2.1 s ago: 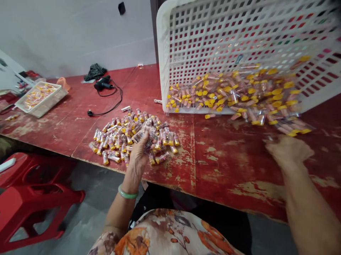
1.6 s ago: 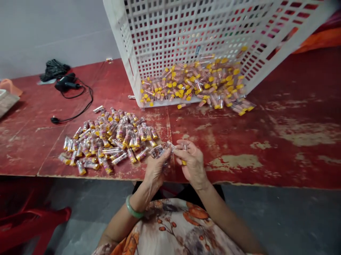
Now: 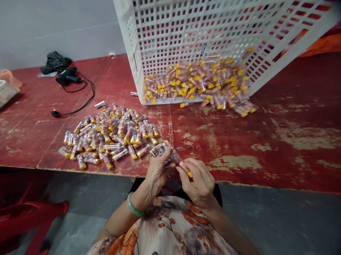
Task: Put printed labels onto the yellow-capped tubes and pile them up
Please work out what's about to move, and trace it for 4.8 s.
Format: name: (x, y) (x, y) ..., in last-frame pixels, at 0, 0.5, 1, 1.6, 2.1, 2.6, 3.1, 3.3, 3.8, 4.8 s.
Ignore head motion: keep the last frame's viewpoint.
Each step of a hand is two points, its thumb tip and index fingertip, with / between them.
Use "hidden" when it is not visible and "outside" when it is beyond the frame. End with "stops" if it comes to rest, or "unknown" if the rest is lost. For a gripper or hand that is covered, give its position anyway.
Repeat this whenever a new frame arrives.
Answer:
stack of printed labels: (161, 151) (161, 151) (163, 154) (165, 156) (164, 153) (121, 139) (82, 126) (120, 144) (160, 154) (160, 155)
yellow-capped tube: (183, 166) (176, 159) (176, 156) (177, 155) (176, 151) hidden hidden hidden hidden hidden
yellow-capped tube: hidden hidden hidden hidden hidden (250, 108) (242, 105) (249, 105) (184, 171) (192, 228)
left hand: (173, 148)/(170, 151) (173, 150)/(169, 151) (176, 155)/(172, 155) (181, 158)/(177, 158) (178, 154)/(174, 155) unknown
right hand: (180, 170)/(181, 164) (181, 169)/(179, 157) (186, 165)/(181, 163) (187, 164)/(182, 163) (187, 163)/(182, 159) (228, 115)/(227, 114) (235, 114)/(238, 113) (235, 114)/(239, 115) (177, 162)/(176, 159) (193, 228)/(184, 229)

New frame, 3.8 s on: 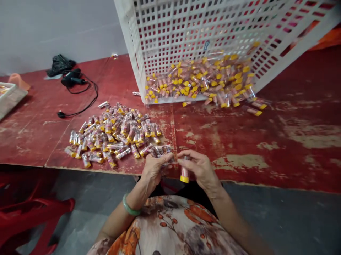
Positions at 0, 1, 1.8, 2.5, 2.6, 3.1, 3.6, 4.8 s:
stack of printed labels: (162, 152) (162, 153) (165, 152) (161, 150) (160, 150) (157, 150) (160, 153) (154, 159)
yellow-capped tube: (185, 169) (194, 225) (197, 168) (184, 164) (183, 164) (183, 162) (178, 161) (164, 158)
left hand: (173, 153)/(168, 152) (172, 154)/(168, 150) (177, 149)/(173, 151) (172, 150)/(167, 151) (172, 150)/(167, 150) (167, 148)/(163, 147) (173, 154)/(168, 150) (167, 161)/(167, 160)
right hand: (178, 160)/(178, 157) (196, 226)/(186, 226) (192, 173)/(204, 169) (183, 171)/(188, 164) (185, 172)/(188, 165) (186, 172)/(191, 165) (179, 171)/(183, 164) (171, 167)/(165, 157)

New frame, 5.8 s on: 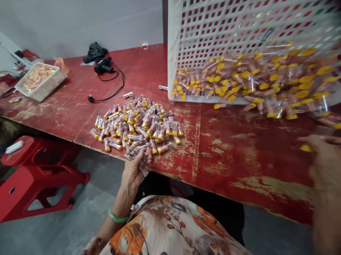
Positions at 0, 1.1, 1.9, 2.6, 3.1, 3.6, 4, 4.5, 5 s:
stack of printed labels: (136, 152) (171, 154) (174, 159) (180, 167) (165, 152) (118, 119) (172, 142) (189, 152) (191, 153)
yellow-capped tube: (310, 147) (211, 187) (201, 182) (198, 169) (179, 153) hidden hidden hidden hidden
yellow-capped tube: (221, 106) (221, 106) (221, 106) (221, 106) (221, 106) (219, 100) (204, 162) (211, 176) (226, 178)
left hand: (146, 151)/(145, 150) (185, 158)/(180, 156) (189, 163)/(183, 159) (201, 178)/(196, 173) (183, 159)/(179, 158) (129, 114)/(130, 118) (184, 146)/(179, 144) (202, 157)/(195, 152) (203, 153)/(194, 155)
right hand: (303, 141)/(300, 151) (202, 185)/(205, 178) (192, 181)/(195, 175) (203, 181)/(199, 176) (200, 172)/(194, 166) (219, 105)/(213, 105) (212, 148)/(211, 151) (204, 161)/(207, 165) (234, 186)/(233, 177)

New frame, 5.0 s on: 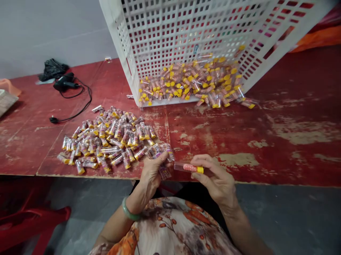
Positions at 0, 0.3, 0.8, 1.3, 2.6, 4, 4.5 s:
stack of printed labels: (160, 154) (159, 155) (156, 155) (157, 156) (162, 163) (157, 163) (137, 165)
yellow-capped tube: (189, 168) (188, 168) (180, 171) (177, 170) (173, 162) (161, 153) (140, 132)
left hand: (168, 151)/(164, 155) (169, 153)/(165, 155) (166, 153)/(161, 154) (168, 155)/(163, 155) (176, 162)/(176, 164) (169, 158)/(168, 159) (135, 145)/(140, 148)
right hand: (195, 173)/(192, 165) (193, 173)/(191, 165) (182, 179)/(182, 172) (179, 176)/(182, 170) (182, 170)/(180, 169) (175, 165)/(171, 162) (146, 128)/(143, 130)

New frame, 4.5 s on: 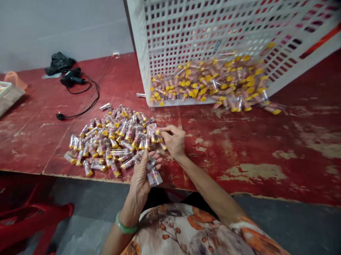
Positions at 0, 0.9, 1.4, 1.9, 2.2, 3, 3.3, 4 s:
stack of printed labels: (152, 172) (159, 155) (177, 161) (174, 162) (179, 164) (179, 168) stops
yellow-capped tube: (217, 105) (212, 137) (203, 156) (209, 168) (214, 186) (198, 178) (192, 170) (192, 169)
left hand: (151, 149)/(154, 152) (170, 155)/(167, 156) (193, 168)/(186, 164) (185, 160)/(178, 162) (191, 162)/(184, 167) (194, 169)/(186, 168) (196, 171)/(191, 170) (199, 173)/(189, 171)
right hand: (163, 131)/(159, 133) (210, 132)/(209, 131) (189, 162)/(196, 163) (214, 176)/(203, 165) (214, 190)/(216, 184) (196, 186)/(198, 175) (206, 184)/(202, 178) (204, 182)/(200, 179)

